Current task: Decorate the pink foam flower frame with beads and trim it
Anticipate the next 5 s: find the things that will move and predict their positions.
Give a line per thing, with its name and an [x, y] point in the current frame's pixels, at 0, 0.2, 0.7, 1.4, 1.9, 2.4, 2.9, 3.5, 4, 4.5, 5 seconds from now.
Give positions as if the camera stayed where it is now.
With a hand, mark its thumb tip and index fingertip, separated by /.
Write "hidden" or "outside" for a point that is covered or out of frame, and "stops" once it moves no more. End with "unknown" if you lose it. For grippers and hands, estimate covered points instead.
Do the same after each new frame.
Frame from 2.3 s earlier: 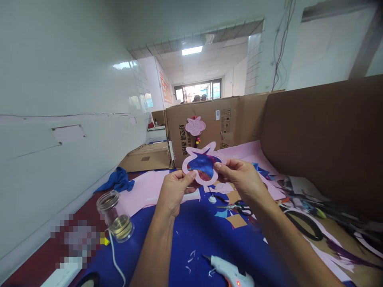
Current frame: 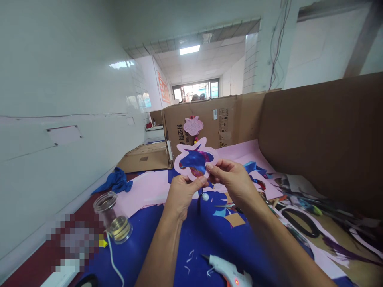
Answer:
pink foam flower frame with blue film and tassel: [195, 160] [198, 159] [198, 162] [184, 168] [177, 165] [173, 163] [163, 162] [177, 166] [184, 166] [185, 165] [190, 164]
black-handled scissors: [228, 206] [228, 206] [228, 206] [228, 206] [228, 206] [228, 206] [228, 206] [228, 206] [237, 209] [221, 214] [216, 219]
white hot glue gun: [232, 274] [232, 274] [232, 274] [232, 274] [232, 274] [229, 284] [197, 255] [200, 252] stops
left hand: [212, 176]/[207, 178] [209, 174]/[204, 174] [198, 168]/[198, 172] [185, 165]/[183, 170] [176, 163]/[175, 166] [172, 161]/[172, 163] [162, 161]/[162, 163] [176, 163]/[175, 167] [182, 164]/[182, 167] [180, 165]/[183, 164] [184, 165]/[187, 162]
right hand: [205, 164]/[208, 170] [207, 163]/[210, 169] [207, 165]/[212, 172] [220, 179]/[215, 177] [245, 211]/[236, 209] outside/[250, 285] [218, 256]/[215, 253] [248, 207]/[235, 202] [248, 212]/[234, 203] [221, 223]/[214, 213] [207, 239]/[205, 222]

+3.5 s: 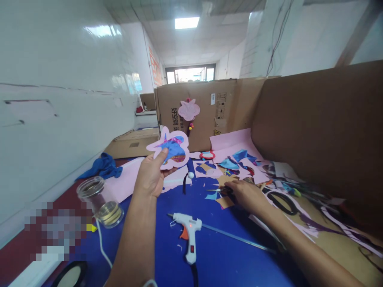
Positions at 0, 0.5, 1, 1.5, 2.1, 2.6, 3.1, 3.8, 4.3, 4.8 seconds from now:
pink foam flower frame with blue film and tassel: [172, 149] [180, 150] [181, 149] [186, 147] [189, 148] [193, 150] [195, 156] [200, 157] [212, 169] [221, 172]
black-handled scissors: [222, 190] [231, 191] [220, 197] [211, 202] [211, 200] [216, 201] [219, 200] hidden hidden hidden
left hand: [172, 146]/[170, 151] [178, 147]/[177, 151] [175, 149]/[178, 148] [180, 149]/[184, 146] [182, 151]/[189, 147] [187, 153]/[192, 148] [194, 157]/[191, 153] [203, 159]/[197, 158] [216, 166]/[209, 166] [224, 170]/[214, 173]
right hand: [238, 190]/[226, 186] [238, 195]/[225, 187] [216, 205]/[208, 196] [203, 221]/[200, 205] [199, 215]/[194, 202] [207, 208]/[195, 201] [209, 208]/[201, 199] unknown

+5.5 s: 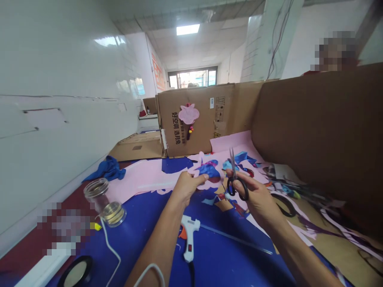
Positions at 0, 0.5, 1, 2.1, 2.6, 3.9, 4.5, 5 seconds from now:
pink foam flower frame with blue film and tassel: [208, 171] [181, 154] [164, 150] [176, 152] stops
black-handled scissors: [234, 176] [202, 199] [189, 191] [195, 190] stops
left hand: [212, 176]/[206, 176] [186, 156]/[184, 158] [168, 152]/[167, 153] [181, 153]/[179, 154] stops
right hand: [230, 181]/[225, 173] [195, 210]/[194, 197] [183, 198]/[182, 188] [191, 199]/[188, 190] stops

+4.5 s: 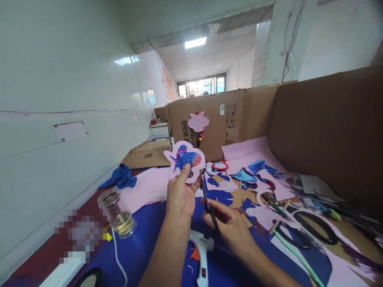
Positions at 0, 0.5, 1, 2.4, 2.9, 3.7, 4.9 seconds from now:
pink foam flower frame with blue film and tassel: [187, 160] [188, 160] [188, 160] [182, 161] [190, 162] [202, 167] [213, 169]
black-handled scissors: [208, 203] [208, 203] [208, 203] [210, 210] [228, 209] [239, 215] [236, 209]
left hand: [191, 163]/[189, 163] [193, 162]/[190, 164] [194, 162]/[190, 164] [184, 162]/[183, 163] [191, 162]/[190, 164] [202, 165]/[200, 170] [205, 167]/[209, 169]
right hand: [202, 216]/[198, 204] [203, 215]/[198, 204] [203, 214]/[198, 204] [204, 223]/[201, 207] [223, 222]/[217, 206] [239, 230]/[230, 220] [245, 218]/[239, 216]

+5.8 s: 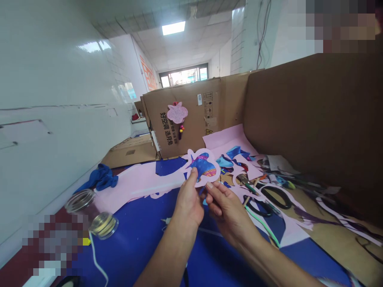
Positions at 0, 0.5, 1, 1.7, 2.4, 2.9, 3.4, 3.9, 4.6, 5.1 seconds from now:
pink foam flower frame with blue film and tassel: [202, 167] [203, 167] [199, 166] [192, 164] [177, 160] [173, 159] [174, 161] [178, 161] stops
black-handled scissors: hidden hidden hidden [220, 195] [216, 194] [213, 194] [183, 208] [203, 196] [208, 203] [207, 200]
left hand: [197, 165]/[203, 172] [197, 166]/[206, 174] [193, 164]/[204, 171] [188, 168]/[191, 166] [175, 164]/[176, 162] [171, 163]/[170, 162] [174, 164]/[170, 163] [176, 166]/[176, 163] [171, 164]/[172, 162] [173, 164]/[175, 162]
right hand: [206, 182]/[207, 190] [206, 183]/[209, 191] [204, 186]/[204, 192] [221, 169]/[221, 173] [225, 199]/[220, 195] [220, 199]/[215, 195] [187, 222]/[179, 207] [195, 204]/[194, 192] [202, 212]/[199, 202] [202, 209]/[200, 201]

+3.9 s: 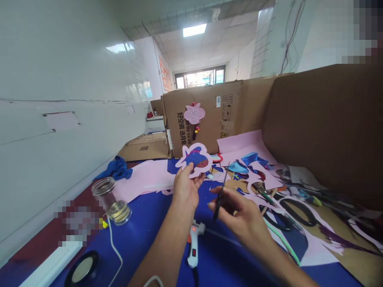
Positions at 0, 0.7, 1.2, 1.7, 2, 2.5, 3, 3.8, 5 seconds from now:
pink foam flower frame with blue film and tassel: [195, 159] [193, 160] [196, 160] [197, 160] [197, 161] [196, 160] [195, 160] [202, 160] [207, 163]
black-handled scissors: [220, 197] [223, 205] [223, 202] [223, 202] [223, 202] [222, 202] [223, 205] [227, 205] [227, 204]
left hand: [192, 164]/[193, 162] [187, 162]/[189, 161] [189, 163]/[191, 161] [190, 163]/[191, 161] [189, 163]/[191, 161] [189, 163]/[192, 161] [188, 162]/[190, 161] [195, 161]/[200, 158] [200, 163]/[205, 157]
right hand: [211, 204]/[210, 192] [218, 212]/[215, 202] [219, 209]/[216, 202] [217, 209]/[214, 203] [218, 209]/[214, 203] [218, 209]/[214, 202] [218, 213]/[214, 204] [225, 216]/[220, 210] [225, 214]/[219, 207]

